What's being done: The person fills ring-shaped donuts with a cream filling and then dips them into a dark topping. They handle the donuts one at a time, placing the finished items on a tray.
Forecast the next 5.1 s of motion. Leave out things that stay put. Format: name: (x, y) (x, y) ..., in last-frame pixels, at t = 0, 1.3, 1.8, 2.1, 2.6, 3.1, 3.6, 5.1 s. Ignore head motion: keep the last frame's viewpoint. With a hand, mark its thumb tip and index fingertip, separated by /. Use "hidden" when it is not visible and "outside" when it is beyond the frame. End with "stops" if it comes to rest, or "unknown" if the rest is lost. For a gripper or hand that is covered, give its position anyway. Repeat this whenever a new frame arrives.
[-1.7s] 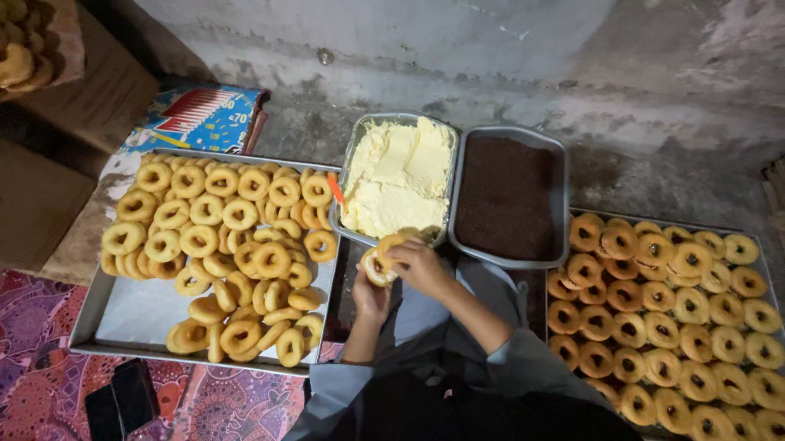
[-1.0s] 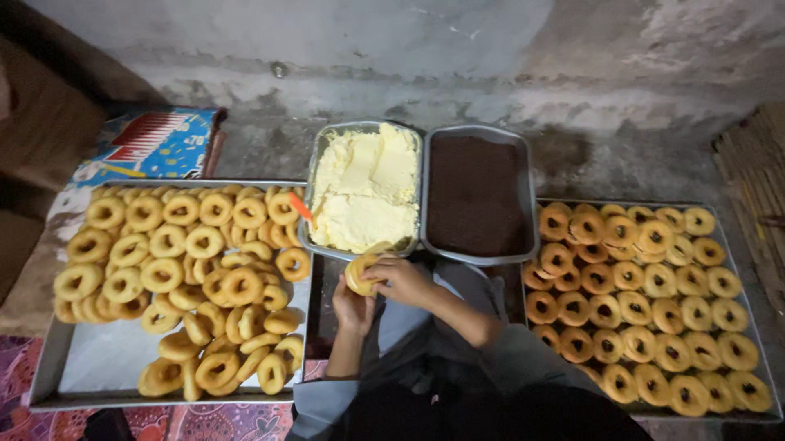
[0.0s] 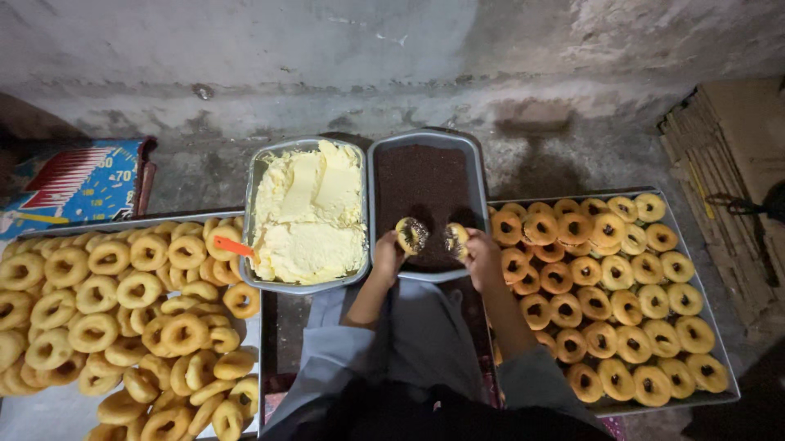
golden ring donut: (411, 235) (663, 248) (646, 238) hidden hidden hidden hidden hidden
golden ring donut: (456, 240) (663, 241) (645, 232) (625, 228) stops
golden ring donut: hidden hidden hidden hidden hidden hidden (177, 344) (275, 330)
golden ring donut: hidden hidden hidden hidden hidden hidden (199, 310) (263, 321)
left hand: (398, 235)/(409, 235) (382, 346)/(366, 314) (384, 341)/(367, 309) (378, 338)/(365, 306) (174, 340)/(144, 353) (139, 323)/(110, 344) (193, 314)/(157, 326) (250, 326)/(272, 310)
right hand: (464, 248)/(463, 241) (671, 235)/(666, 237) (654, 228)/(652, 231) (633, 245)/(637, 247) (531, 303)/(540, 302) (471, 294)/(479, 286) (437, 311)/(441, 301) (276, 331)/(268, 319)

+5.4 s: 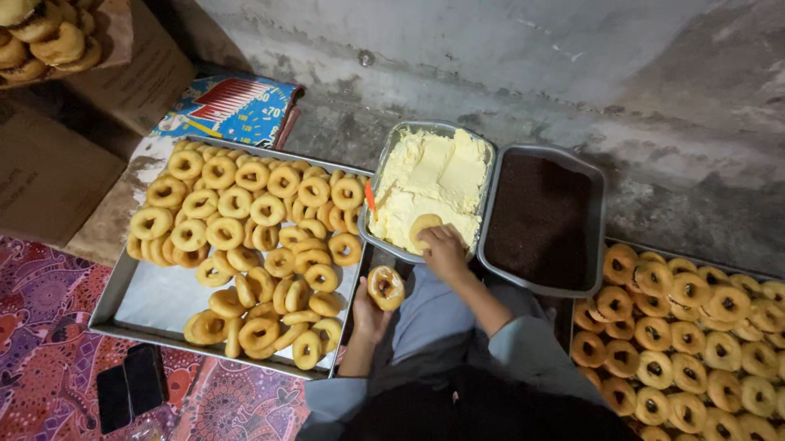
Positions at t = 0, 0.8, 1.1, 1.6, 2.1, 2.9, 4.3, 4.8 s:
golden ring donut: (385, 288) (391, 281) (392, 284) (402, 284) (448, 295) (529, 244) outside outside
golden ring donut: (427, 230) (399, 270) (410, 273) (418, 278) (485, 256) (578, 269) outside outside
left hand: (361, 278)/(384, 273) (375, 279)/(391, 268) (377, 282)/(391, 270) (386, 286)/(400, 273) (430, 289)/(444, 281) (527, 246)/(527, 248) (413, 296)/(408, 291) unknown
right hand: (423, 254)/(416, 241) (413, 285)/(404, 272) (415, 294)/(406, 279) (424, 298)/(413, 284) (485, 275)/(481, 260) (600, 274)/(589, 263) outside outside

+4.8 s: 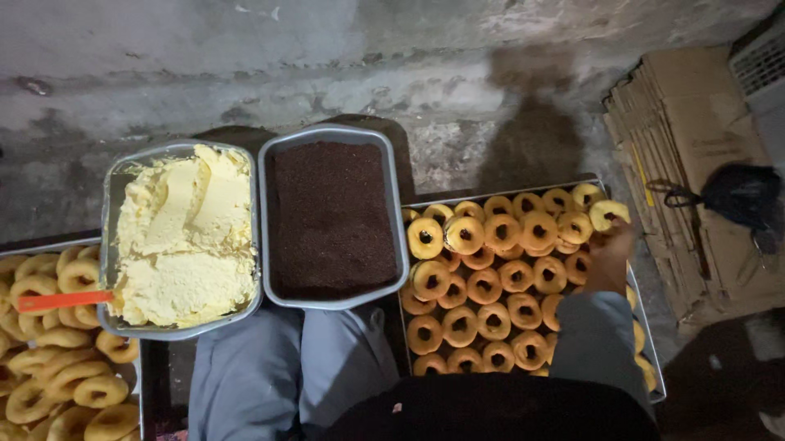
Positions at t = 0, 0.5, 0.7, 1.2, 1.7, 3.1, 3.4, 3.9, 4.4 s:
golden ring donut: (608, 214) (576, 220) stops
golden ring donut: hidden hidden hidden hidden outside (172, 384) (130, 376) (158, 352) (173, 342)
golden ring donut: hidden hidden hidden hidden (95, 384) (106, 395) (138, 398) (142, 335) (152, 324)
right hand: (617, 211)/(614, 203) (562, 258)/(578, 260) (478, 303)/(491, 297) (330, 336)/(329, 327) (297, 361)/(295, 353) (127, 419)/(97, 402) (153, 399)/(124, 388) (157, 349)/(144, 337) (161, 342)/(147, 326)

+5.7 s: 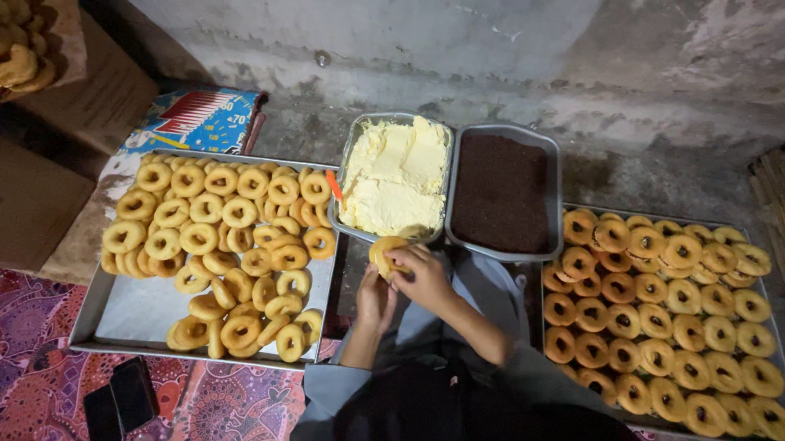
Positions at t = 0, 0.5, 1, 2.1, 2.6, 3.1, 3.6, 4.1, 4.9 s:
golden ring donut: (381, 261) (363, 273) (427, 273) (495, 221) (588, 267) hidden hidden hidden hidden
golden ring donut: (391, 254) (402, 217) (469, 233) (513, 208) (592, 260) (622, 272) (611, 276) stops
golden ring donut: hidden hidden hidden hidden hidden hidden hidden (295, 252) (371, 292)
golden ring donut: (288, 257) (288, 257) (288, 257) (288, 257) (288, 257) (288, 257) (288, 257) (300, 244) (378, 276)
left hand: (373, 265)/(382, 253) (349, 281)/(359, 268) (413, 275)/(422, 266) (481, 223)/(494, 219) (470, 229)/(467, 218) (332, 288)/(328, 283) (272, 276)/(254, 269) (303, 257)/(288, 243) (358, 275)/(368, 269)
right hand: (397, 270)/(394, 251) (398, 227)/(392, 217) (467, 245)/(470, 234) (514, 222)/(520, 206) (604, 264)/(599, 263) (631, 271)/(628, 272) (618, 272)/(636, 275) (566, 274)/(584, 271) (385, 305)/(375, 274)

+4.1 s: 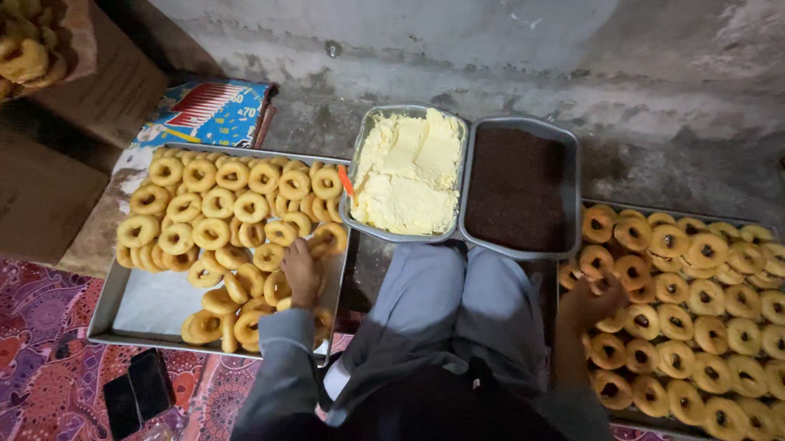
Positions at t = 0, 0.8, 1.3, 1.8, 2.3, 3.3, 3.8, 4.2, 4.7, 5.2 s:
golden ring donut: (312, 250) (388, 291) (375, 264) (375, 256) (379, 255) (390, 263) (415, 304) (410, 324) (417, 302) (475, 261)
golden ring donut: (316, 243) (395, 275) (399, 208) (403, 210) (406, 212) (403, 262) (430, 280) (436, 312) (446, 284) (527, 218)
left hand: (319, 255)/(305, 242) (375, 274)/(385, 267) (351, 258)/(374, 255) (358, 257)/(371, 244) (364, 261)/(373, 245) (372, 259)/(392, 248) (392, 297)/(410, 284) (385, 318)/(407, 307) (396, 299)/(415, 287) (459, 255)/(471, 254)
right hand: (585, 274)/(604, 271) (403, 304)/(394, 273) (395, 226)/(393, 210) (397, 229)/(394, 216) (402, 229)/(397, 218) (412, 281)/(405, 267) (431, 310)/(427, 295) (441, 339)/(434, 329) (449, 305)/(443, 297) (524, 232)/(521, 221)

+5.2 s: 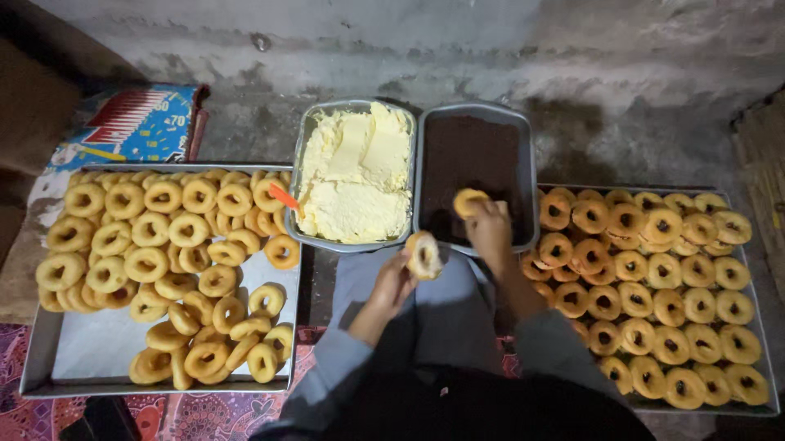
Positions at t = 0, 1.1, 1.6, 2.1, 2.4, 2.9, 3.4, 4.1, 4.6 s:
golden ring donut: (423, 255) (460, 216) (600, 256) hidden hidden hidden hidden hidden hidden
golden ring donut: (471, 203) (474, 200) (603, 246) (627, 255) (611, 250) stops
orange-brown ring donut: (281, 251) (281, 251) (281, 251) (281, 251) (281, 251) (281, 251) (265, 253) (389, 293) (359, 353)
pale yellow ring donut: (266, 300) (266, 300) (266, 300) (266, 300) (266, 300) (270, 289) (266, 260) (331, 299) (313, 351)
left hand: (405, 251)/(419, 248) (452, 211)/(465, 204) (430, 231)/(429, 217) (241, 364)/(238, 362) (243, 346)/(238, 343) (263, 280)/(255, 272) (270, 252)/(253, 255) (330, 304)/(318, 296) (328, 349)/(299, 343)
right hand: (469, 219)/(465, 208) (480, 215)/(484, 193) (614, 252)/(611, 249) (636, 253)/(633, 254) (645, 257)/(644, 261) (614, 286)/(607, 291) (573, 302)/(583, 296) (391, 282)/(383, 273) (360, 344)/(346, 331)

